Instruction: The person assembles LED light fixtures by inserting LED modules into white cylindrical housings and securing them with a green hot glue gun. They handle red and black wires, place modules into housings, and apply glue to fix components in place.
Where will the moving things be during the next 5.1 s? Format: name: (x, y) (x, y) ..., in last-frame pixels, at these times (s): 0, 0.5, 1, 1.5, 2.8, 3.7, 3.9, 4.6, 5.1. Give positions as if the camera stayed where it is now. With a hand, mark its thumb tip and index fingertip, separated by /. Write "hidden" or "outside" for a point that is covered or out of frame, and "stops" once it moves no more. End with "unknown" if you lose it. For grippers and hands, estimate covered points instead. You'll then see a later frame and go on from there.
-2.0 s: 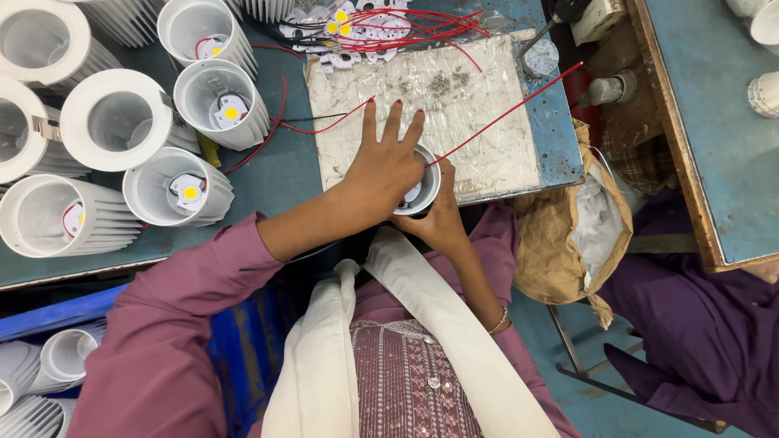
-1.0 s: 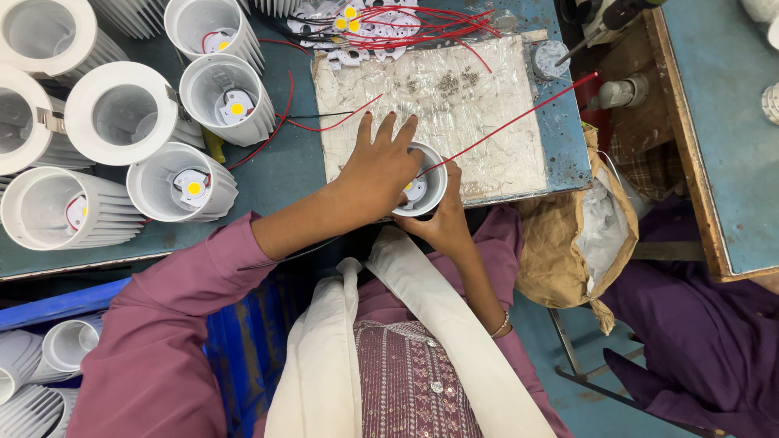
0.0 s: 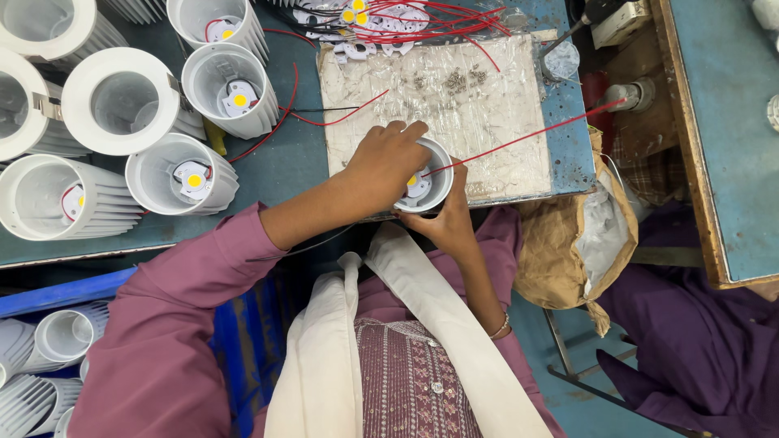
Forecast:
left hand: (402, 185)/(417, 166) (403, 193)/(408, 166) (399, 190)/(403, 170) (398, 190)/(403, 172) (396, 199)/(399, 173) (399, 199)/(401, 175) (400, 200)/(404, 174) stops
right hand: (394, 214)/(438, 158) (394, 210)/(436, 160) (396, 220)/(438, 160) (416, 218)/(415, 148) (403, 220)/(421, 154) (397, 223)/(438, 167) (405, 229)/(421, 141) (389, 211)/(444, 175) (405, 225)/(439, 170)

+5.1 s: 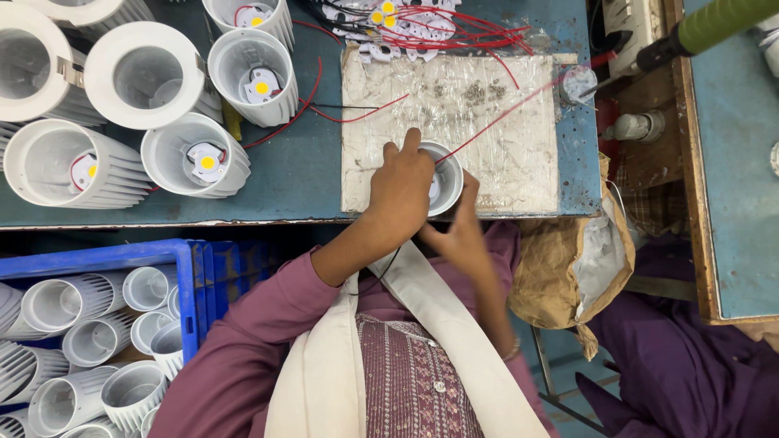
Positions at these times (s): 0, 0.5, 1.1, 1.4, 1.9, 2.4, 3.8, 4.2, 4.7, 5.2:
green electric screwdriver: (712, 24) (712, 24) (712, 24) (712, 24) outside outside outside outside (763, 176) (688, 90)
right hand: (414, 223)/(452, 170) (442, 106)/(446, 93) (447, 108)/(450, 106) (530, 92)/(529, 81) (569, 84)/(565, 78) (575, 99)/(574, 95) (662, 68)/outside outside outside outside/(615, 77)

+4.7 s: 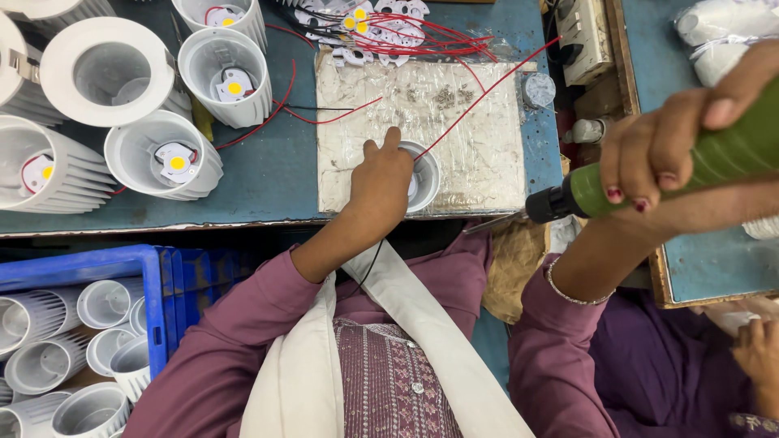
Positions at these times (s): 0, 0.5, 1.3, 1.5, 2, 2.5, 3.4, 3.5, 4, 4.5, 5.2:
green electric screwdriver: (694, 158) (634, 76) (595, 52) (584, 57) (556, 56) (542, 56) (553, 47) (571, 47) (560, 48) (546, 53) (585, 45)
left hand: (389, 188)/(397, 174) (391, 186)/(398, 173) (393, 180)/(398, 170) (392, 183)/(397, 169) (393, 181)/(398, 167) (394, 178)/(400, 167) (395, 178)/(401, 170) (395, 178)/(401, 170) (396, 174)/(400, 167) (397, 173)/(400, 167) (394, 179)/(401, 169)
right hand: outside/(714, 116) (717, 123)/(573, 78) (618, 101)/(514, 71) (600, 112)/(507, 80) (569, 111)/(483, 76) (570, 95)/(481, 72) (597, 78)/(504, 62) (607, 83)/(507, 64) (598, 96)/(494, 69) (574, 84)/(484, 67) (665, 65)/(529, 47)

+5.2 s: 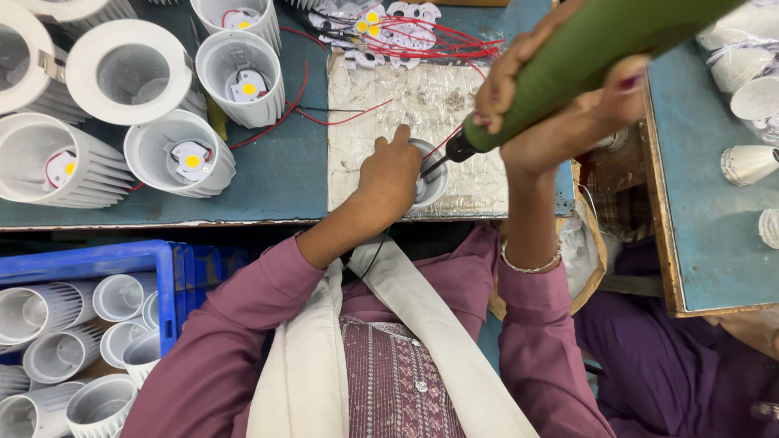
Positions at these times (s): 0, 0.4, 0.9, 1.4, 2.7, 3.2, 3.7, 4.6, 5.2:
green electric screwdriver: (590, 51) (735, 131) (720, 158) (713, 165) (721, 113) (705, 99) (719, 91) (701, 83) (684, 79)
left hand: (401, 183)/(409, 173) (421, 126)/(405, 121) (411, 93)/(415, 89) (417, 99)/(405, 97) (397, 181)/(400, 138) (444, 222)/(390, 150) (415, 230)/(376, 133) (422, 221)/(405, 119) (423, 176)/(420, 163)
right hand: (668, 71)/(534, 53) outside/(688, 128) outside/(639, 180) outside/(676, 163) outside/(675, 93) outside/(674, 74) outside/(698, 70) outside/(678, 65) outside/(632, 75)

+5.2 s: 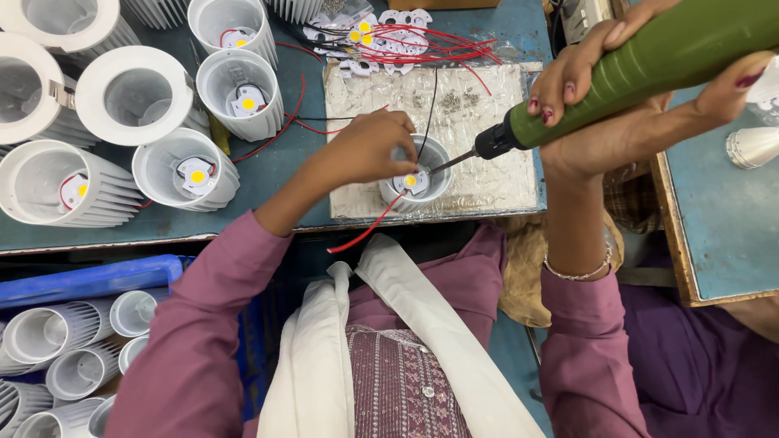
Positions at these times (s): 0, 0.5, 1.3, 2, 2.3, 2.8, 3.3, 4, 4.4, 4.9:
green electric screwdriver: (651, 63) (640, 61) (635, 61) (618, 64) (596, 58) (564, 56) (548, 66) (540, 69) (556, 66) (564, 53)
left hand: (416, 177)/(413, 164) (410, 195)/(410, 165) (406, 190)/(413, 167) (405, 183)/(414, 168) (404, 183)/(413, 167) (405, 181)/(412, 167) (407, 177)/(413, 165) (405, 182)/(412, 165) stops
right hand: (773, 99)/(603, 63) (749, 95)/(592, 57) (736, 89)/(583, 72) (698, 91)/(573, 63) (675, 71)/(559, 54) (628, 65)/(527, 54) (602, 80)/(514, 63) (594, 78)/(509, 65) (608, 79)/(510, 69) (614, 70)/(515, 63)

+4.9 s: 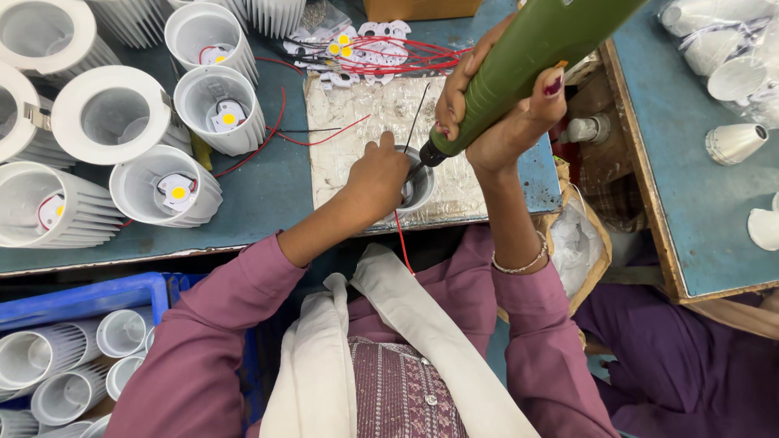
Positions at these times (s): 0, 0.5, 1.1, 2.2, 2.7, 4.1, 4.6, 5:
green electric screwdriver: (523, 61) (500, 59) (481, 53) (508, 50) (521, 42) (510, 70) (470, 66) (575, 75)
left hand: (390, 192)/(396, 176) (394, 194)/(398, 178) (391, 194)/(399, 176) (379, 177)/(398, 146) (376, 184)/(370, 154) (380, 174)/(401, 150) stops
right hand: (569, 75)/(479, 72) (573, 58)/(466, 63) (525, 57)/(444, 65) (507, 77)/(463, 57) (443, 74)/(462, 65) (420, 135)/(424, 105) (391, 130)/(402, 105) (489, 105)/(499, 81)

